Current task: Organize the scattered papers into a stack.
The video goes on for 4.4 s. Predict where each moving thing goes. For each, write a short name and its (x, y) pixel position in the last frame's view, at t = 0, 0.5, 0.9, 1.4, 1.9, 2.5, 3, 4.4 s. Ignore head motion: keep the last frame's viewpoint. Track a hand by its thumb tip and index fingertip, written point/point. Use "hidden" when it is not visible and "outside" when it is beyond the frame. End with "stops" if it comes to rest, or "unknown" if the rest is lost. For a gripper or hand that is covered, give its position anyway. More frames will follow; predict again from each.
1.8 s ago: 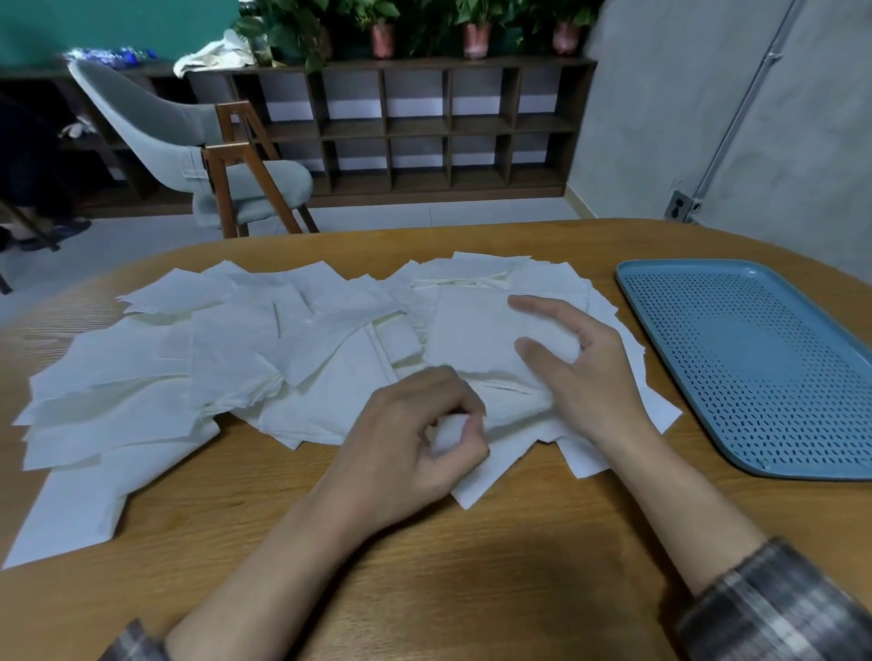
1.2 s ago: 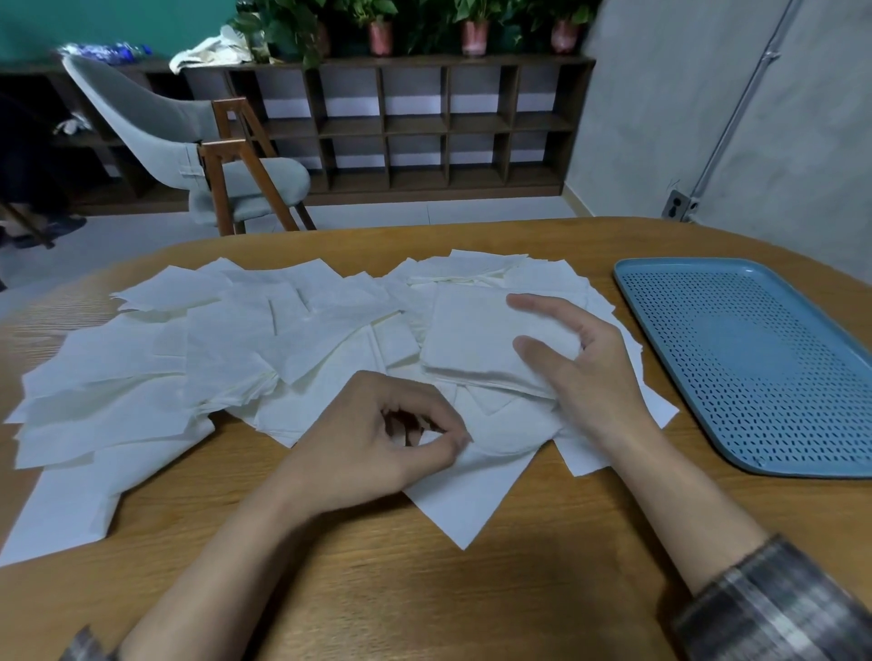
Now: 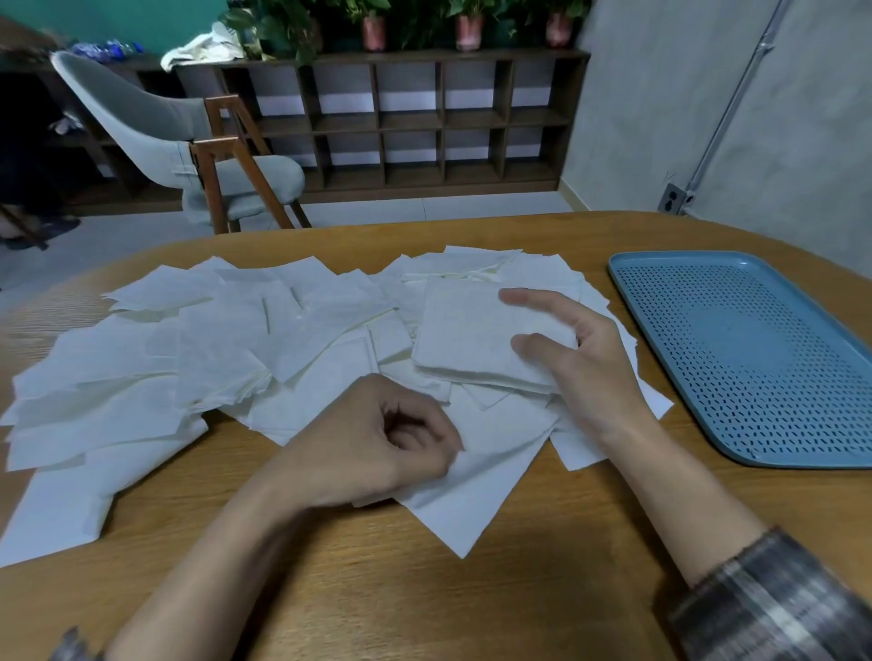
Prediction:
stack of white napkins: (486, 331) (538, 376) (476, 358) (472, 347) (454, 352) (472, 344) (463, 333) (453, 362)
white napkin: (484, 429) (446, 364) (451, 361) (472, 350) (454, 353) hidden hidden hidden
white napkin: (469, 497) (469, 497) (469, 497) (469, 497) (469, 497) (484, 460) (456, 425) (428, 374)
left hand: (445, 453)/(461, 466) (376, 318)/(391, 342) (415, 354)/(423, 339) (424, 345)/(401, 291) (426, 355)/(398, 270) (521, 490)/(492, 458) (445, 431)/(471, 411) (412, 335)/(406, 306)
right hand: (518, 341)/(501, 295) (505, 317)/(471, 323) (475, 347)/(476, 290) (495, 335)/(515, 243) (477, 357)/(461, 318) (498, 347)/(482, 311) (516, 346)/(482, 322) (457, 376)/(483, 264)

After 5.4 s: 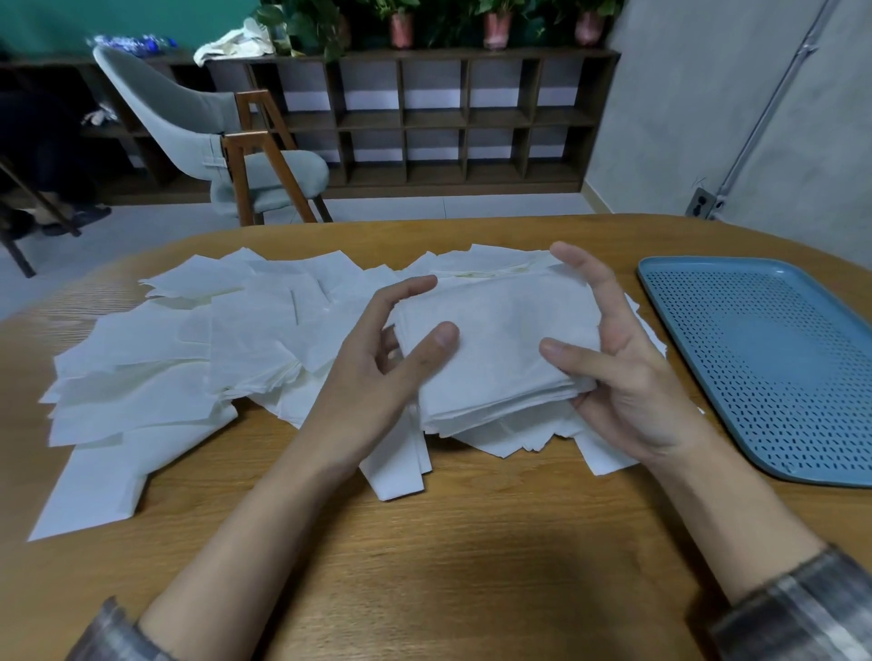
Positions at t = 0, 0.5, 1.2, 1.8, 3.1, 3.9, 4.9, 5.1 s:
stack of white napkins: (499, 349) (490, 352) (507, 333) (511, 327) (494, 314) (494, 347) (496, 356) (483, 360)
white napkin: (493, 436) (493, 436) (515, 404) (506, 385) (481, 383) (482, 373) (477, 372) (483, 360)
left hand: (456, 324)/(440, 276) (460, 357)/(446, 281) (502, 418)/(494, 418) (469, 371)/(463, 378) (430, 325)/(434, 335) (440, 342)/(463, 337) (435, 298)/(455, 289) (445, 343)/(442, 299)
right hand: (537, 351)/(548, 252) (519, 355)/(502, 321) (533, 342)/(519, 314) (538, 339)/(523, 314) (517, 343)/(505, 330) (504, 360)/(514, 269) (520, 336)/(541, 253) (512, 353)/(519, 274)

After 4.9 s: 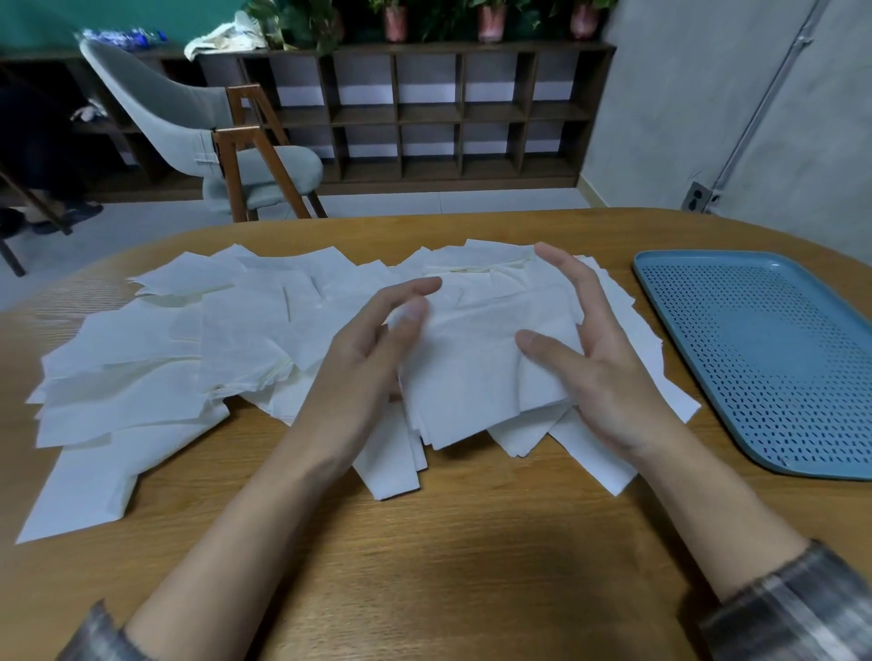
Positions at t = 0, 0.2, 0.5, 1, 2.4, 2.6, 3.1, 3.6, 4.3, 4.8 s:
stack of white napkins: (490, 352) (477, 355) (494, 345) (505, 335) (502, 338) (501, 338) (501, 341) (499, 340) (501, 317) (475, 371)
white napkin: (470, 368) (477, 355) (494, 345) hidden hidden hidden hidden hidden hidden hidden
white napkin: (523, 431) (523, 431) (523, 431) (533, 412) (532, 438) (521, 467) (510, 502) (507, 493) (477, 412) (467, 378)
left hand: (428, 293)/(449, 283) (439, 339)/(435, 294) (472, 364)/(461, 309) (525, 440)/(522, 437) (507, 462)/(502, 459) (488, 471)/(487, 473) (518, 442)/(516, 425) (514, 461)/(504, 428) (475, 377)/(465, 353) (444, 345)/(434, 318)
right hand: (515, 331)/(535, 247) (507, 348)/(513, 269) (520, 348)/(503, 325) (533, 333)/(516, 316) (531, 337)/(514, 320) (531, 337)/(514, 320) (532, 340)/(513, 322) (530, 338)/(511, 322) (506, 348)/(498, 360) (491, 358)/(484, 282)

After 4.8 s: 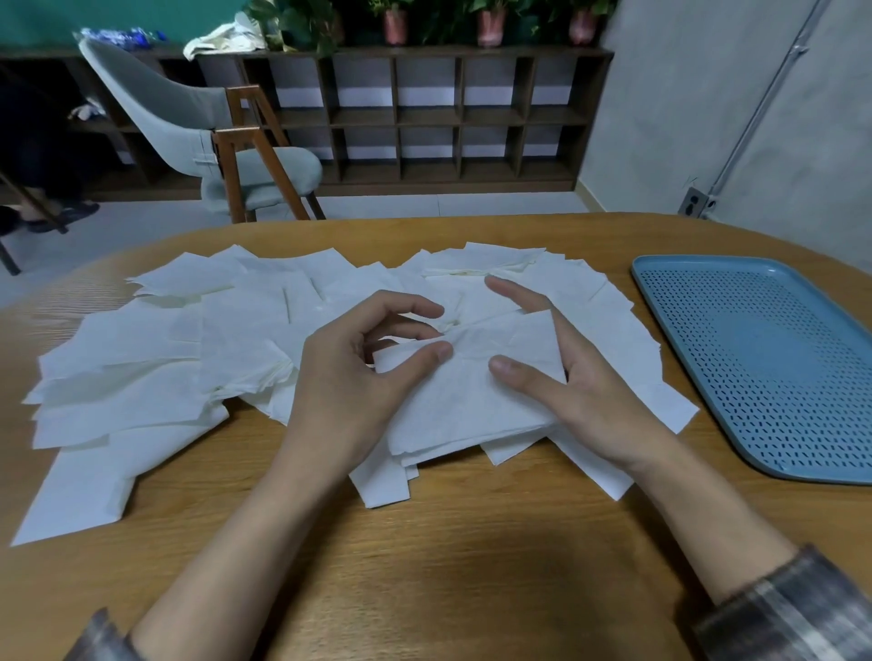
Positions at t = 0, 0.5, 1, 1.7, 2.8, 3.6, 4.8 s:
stack of white napkins: (477, 375) (488, 359) (477, 354) (501, 346) (510, 334) (496, 343) (504, 344)
white napkin: (471, 382) (488, 367) (477, 355) (501, 346) hidden hidden hidden
white napkin: hidden hidden hidden (552, 415) (552, 410) (489, 362) (504, 344)
left hand: (446, 348)/(436, 322) (445, 335)/(424, 297) (447, 344)/(435, 286) (479, 371)/(453, 297) (482, 394)/(485, 395) (433, 331)/(426, 298) (452, 334)/(432, 285)
right hand: (493, 361)/(486, 286) (516, 327)/(523, 254) (521, 357)/(498, 315) (528, 341)/(518, 304) (539, 340)/(522, 299) (526, 332)/(511, 308) (536, 321)/(557, 235)

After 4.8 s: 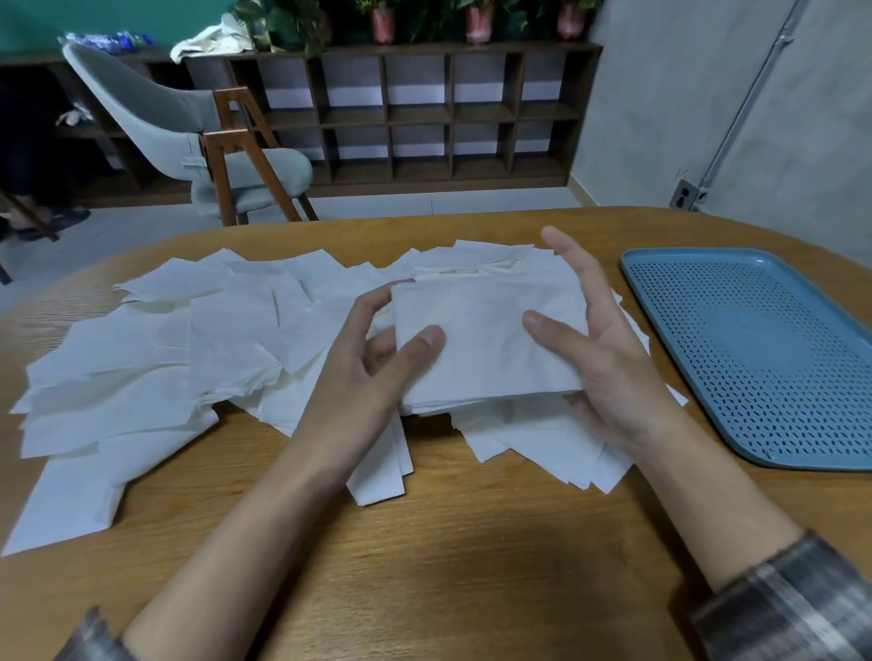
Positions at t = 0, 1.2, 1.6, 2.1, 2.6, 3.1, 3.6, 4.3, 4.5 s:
stack of white napkins: (490, 341) (488, 335) (485, 336) (485, 338) (484, 340) (475, 316) (488, 359) (473, 362) (473, 362)
white napkin: (548, 436) (548, 436) (547, 434) (541, 462) (547, 456) (532, 387) (471, 334) (459, 340) (468, 354)
left hand: (438, 332)/(417, 284) (484, 438)/(482, 439) (498, 437)/(494, 433) (483, 461)/(467, 465) (510, 460)/(515, 459) (443, 360)/(444, 371) (380, 322)/(392, 332) (426, 340)/(434, 317) (451, 356)/(456, 326)
right hand: (521, 317)/(541, 231) (513, 339)/(499, 315) (511, 340)/(496, 319) (510, 342)/(496, 321) (510, 343)/(496, 320) (515, 337)/(500, 315) (525, 308)/(502, 321) (494, 349)/(496, 276) (495, 346)/(503, 267)

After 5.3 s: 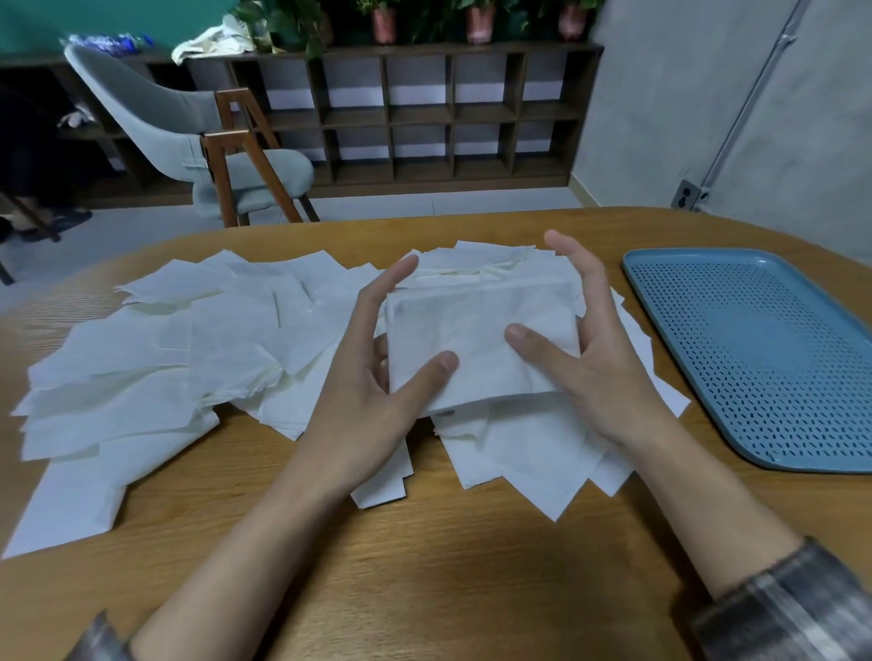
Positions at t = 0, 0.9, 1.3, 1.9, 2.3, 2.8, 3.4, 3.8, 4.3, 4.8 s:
stack of white napkins: (484, 343) (501, 327) (499, 330) (478, 363) (487, 347) (469, 352) (488, 336) (488, 335) (484, 347) (485, 348)
white napkin: (538, 450) (533, 446) (532, 424) (466, 359) (484, 348) (468, 350) hidden hidden hidden hidden
white napkin: hidden hidden (538, 464) (538, 464) (538, 464) (538, 464) (549, 446) (530, 417) (487, 341) (486, 340)
left hand: (451, 351)/(418, 259) (459, 442)/(495, 430) (469, 397)/(491, 396) (429, 334)/(422, 302) (413, 317)/(382, 273) (443, 353)/(415, 273) (527, 477)/(527, 463) (475, 407)/(485, 403) (408, 341)/(418, 319) (434, 356)/(444, 332)
right hand: (509, 327)/(544, 234) (530, 332)/(519, 306) (529, 336)/(513, 311) (493, 353)/(481, 301) (512, 336)/(525, 241) (499, 353)/(479, 307) (517, 340)/(502, 311) (517, 341)/(502, 315) (535, 297)/(497, 311) (508, 335)/(518, 256)

